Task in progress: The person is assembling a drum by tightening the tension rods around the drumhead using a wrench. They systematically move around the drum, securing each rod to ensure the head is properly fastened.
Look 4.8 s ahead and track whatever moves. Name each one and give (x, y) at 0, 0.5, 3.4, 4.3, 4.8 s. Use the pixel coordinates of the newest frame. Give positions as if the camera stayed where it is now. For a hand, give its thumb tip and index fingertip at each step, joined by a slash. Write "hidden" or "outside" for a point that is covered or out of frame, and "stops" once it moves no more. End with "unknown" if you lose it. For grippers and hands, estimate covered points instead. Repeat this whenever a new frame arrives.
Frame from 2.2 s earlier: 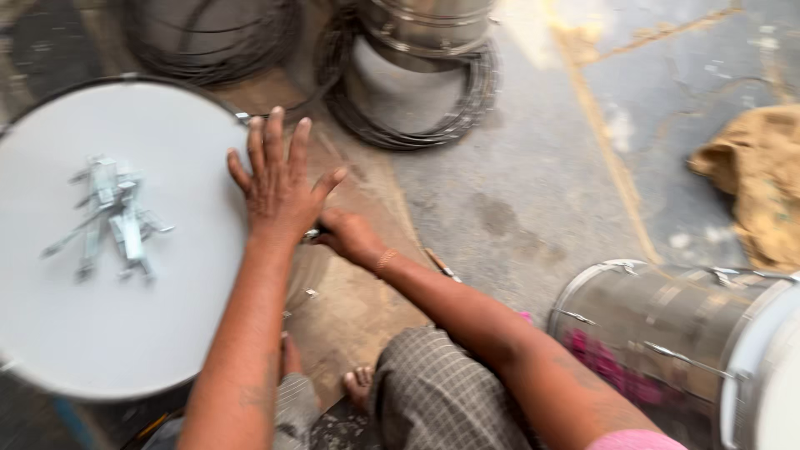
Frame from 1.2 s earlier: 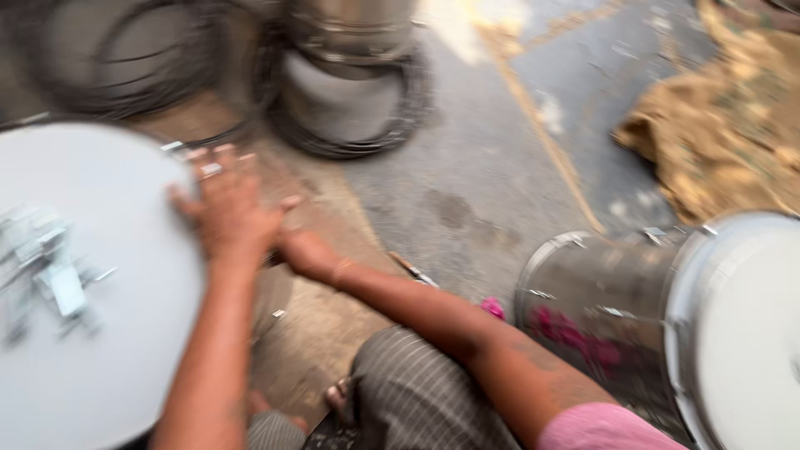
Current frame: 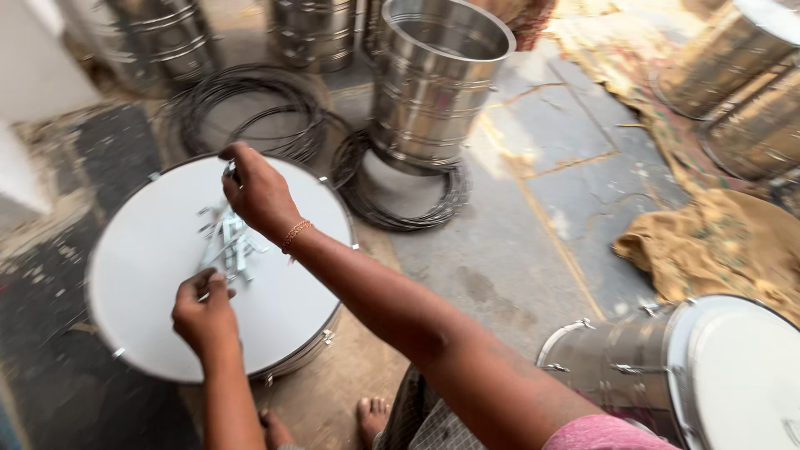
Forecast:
steel drum with white drumhead: (215, 269) (215, 269) (215, 269) (215, 269) (214, 240)
small dark wrench: (231, 170) (256, 279) hidden hidden hidden
silver hooked tension rod: (215, 290) (248, 264) (257, 277) (362, 279) (350, 245)
left hand: (219, 275)/(215, 271) (274, 265)/(268, 267) unknown
right hand: (229, 180)/(236, 169) (285, 285)/(287, 267) (243, 278)/(245, 268) (356, 272)/(369, 264) (337, 250)/(347, 247)

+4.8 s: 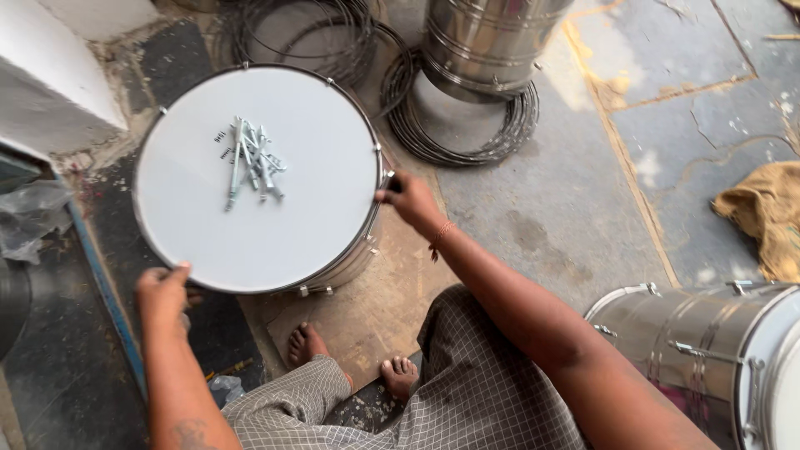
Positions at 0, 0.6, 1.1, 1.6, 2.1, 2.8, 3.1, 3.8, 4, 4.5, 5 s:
steel drum with white drumhead: (258, 181) (243, 193) (241, 178) stops
silver hooked tension rod: (385, 190) (380, 185) (382, 186) (376, 189) (368, 182) (368, 182) hidden hidden hidden hidden hidden
left hand: (185, 264)/(178, 269) (350, 236)/(337, 229) (360, 236)/(345, 227) (362, 236)/(345, 225) (361, 164)/(346, 160) (369, 142)/(337, 117) (368, 143)/(336, 116) (368, 139)/(337, 113) (369, 140)/(337, 114) (370, 139)/(338, 111) (385, 141)/(336, 117)
right hand: (373, 195)/(384, 192) (377, 181)/(390, 176) (380, 190)/(391, 184) (376, 197)/(380, 187) (392, 205)/(390, 199) (368, 208)/(376, 197) (367, 202)/(374, 187) (373, 200)/(374, 175) (389, 174)/(389, 152) (392, 182)/(397, 153) (362, 209)/(370, 190)

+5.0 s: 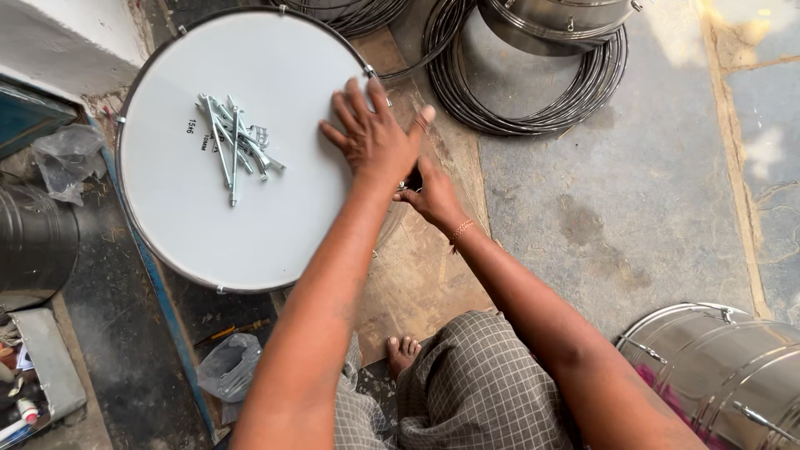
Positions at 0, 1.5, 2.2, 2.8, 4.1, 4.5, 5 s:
small dark wrench: (411, 181) hidden (282, 189) hidden (305, 208) (283, 217) (163, 232)
silver hooked tension rod: hidden hidden hidden (234, 188) (245, 200) (291, 206) (367, 174)
left hand: (432, 125)/(375, 86) (437, 140)/(403, 90) (193, 218)/(189, 211) (253, 182)/(251, 191) (255, 193)/(247, 195) (291, 221)/(270, 216) (184, 224)/(177, 227)
right hand: (397, 195)/(410, 173) (405, 195)/(404, 183) (265, 188)/(283, 185) (287, 231)/(282, 208) (293, 232)/(307, 214) (278, 203)/(294, 198) (373, 182)/(373, 186)

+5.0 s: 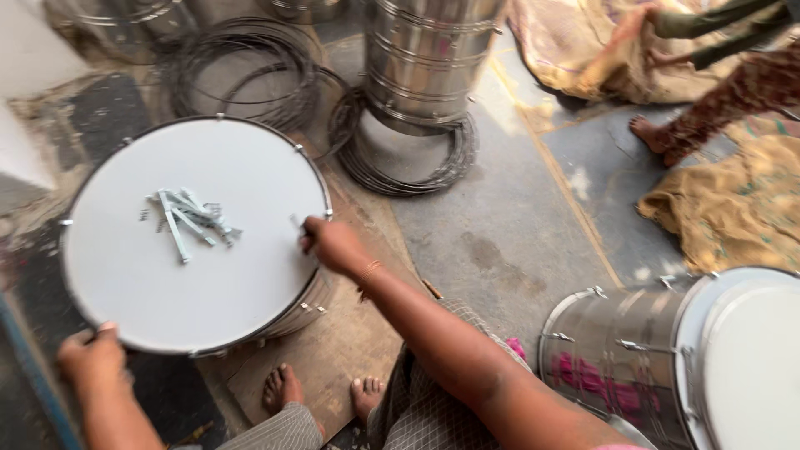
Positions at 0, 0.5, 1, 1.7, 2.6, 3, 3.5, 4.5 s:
steel drum with white drumhead: (198, 236) (196, 246) (184, 249) stops
small dark wrench: (90, 337) (195, 330) (242, 293) (299, 246) (322, 234) (330, 229) (352, 224) (334, 242)
silver hooked tension rod: (301, 230) (331, 164) (331, 223) (325, 223) (327, 233) hidden hidden hidden
left hand: (114, 324)/(104, 331) (214, 324)/(197, 339) (322, 263)/(296, 248) (326, 260)/(298, 252) (316, 240)/(308, 230) (310, 240)/(305, 238) (332, 180)/(296, 159) (345, 186)/(307, 159)
right hand: (308, 235)/(308, 240) (329, 154)/(331, 164) (325, 222)/(338, 213) (325, 224)/(328, 211) (331, 234)/(321, 226) (332, 237)/(332, 230) (343, 235)/(347, 234) (322, 251)/(324, 236)

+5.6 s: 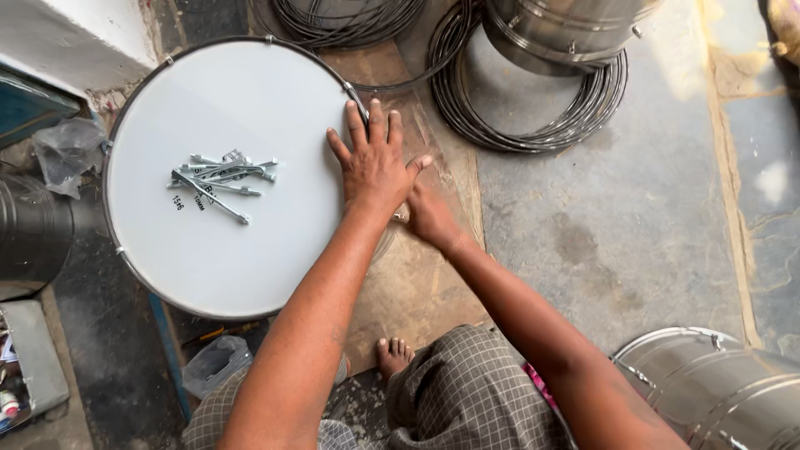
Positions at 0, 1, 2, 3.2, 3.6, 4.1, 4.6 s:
small dark wrench: (401, 216) (398, 215) hidden (329, 215) (330, 216) stops
silver hooked tension rod: hidden hidden hidden (299, 174) (288, 187) (240, 194) hidden
left hand: (427, 155)/(393, 106) (435, 163)/(399, 122) (448, 168)/(409, 117) (315, 192)/(305, 194) (272, 188)/(286, 185) (253, 190)/(253, 196) (278, 214)/(279, 222)
right hand: (419, 187)/(419, 157) (398, 222)/(402, 200) (405, 210)/(402, 198) (317, 229)/(330, 216) (322, 238)/(322, 213) (297, 235)/(287, 208) (316, 233)/(329, 220)

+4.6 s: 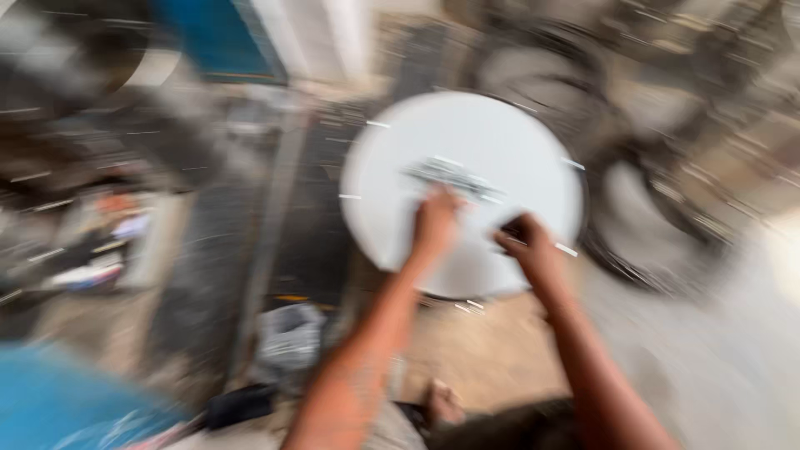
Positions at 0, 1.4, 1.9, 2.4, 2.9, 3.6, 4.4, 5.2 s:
steel drum with white drumhead: (462, 198) (451, 190) (476, 185) (458, 180) stops
small dark wrench: (512, 230) hidden hidden (492, 230) (498, 237) (512, 263) (526, 288) (521, 292)
silver hooked tension rod: hidden (540, 260) (584, 229) (545, 244) (540, 248) hidden hidden hidden
left hand: (467, 207)/(460, 213) (359, 217)/(348, 228) (425, 253)/(420, 265) (503, 234)/(488, 239) (507, 242)/(495, 243) (533, 248)/(531, 237) (597, 255)/(580, 196) (587, 264)/(576, 211)
right hand: (494, 233)/(503, 230) (542, 260)/(542, 257) (577, 228)/(585, 236) (555, 236)/(566, 240) (538, 254)/(549, 248) (557, 240)/(556, 239) (511, 285)/(520, 280) (511, 287)/(524, 272)

